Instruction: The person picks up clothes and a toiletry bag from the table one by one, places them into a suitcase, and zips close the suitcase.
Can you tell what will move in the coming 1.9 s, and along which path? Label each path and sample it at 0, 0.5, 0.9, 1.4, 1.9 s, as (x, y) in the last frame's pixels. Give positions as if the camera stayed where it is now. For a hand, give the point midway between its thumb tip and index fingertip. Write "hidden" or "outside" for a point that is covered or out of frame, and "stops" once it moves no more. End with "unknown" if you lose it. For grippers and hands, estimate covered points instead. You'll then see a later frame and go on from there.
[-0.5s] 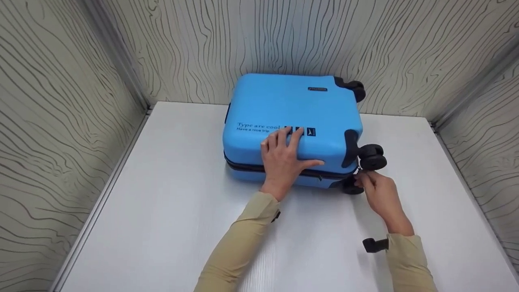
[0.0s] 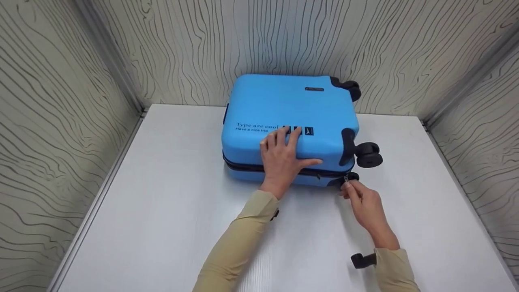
right hand: (349, 194) (327, 194) (326, 190) (328, 187) (335, 155)

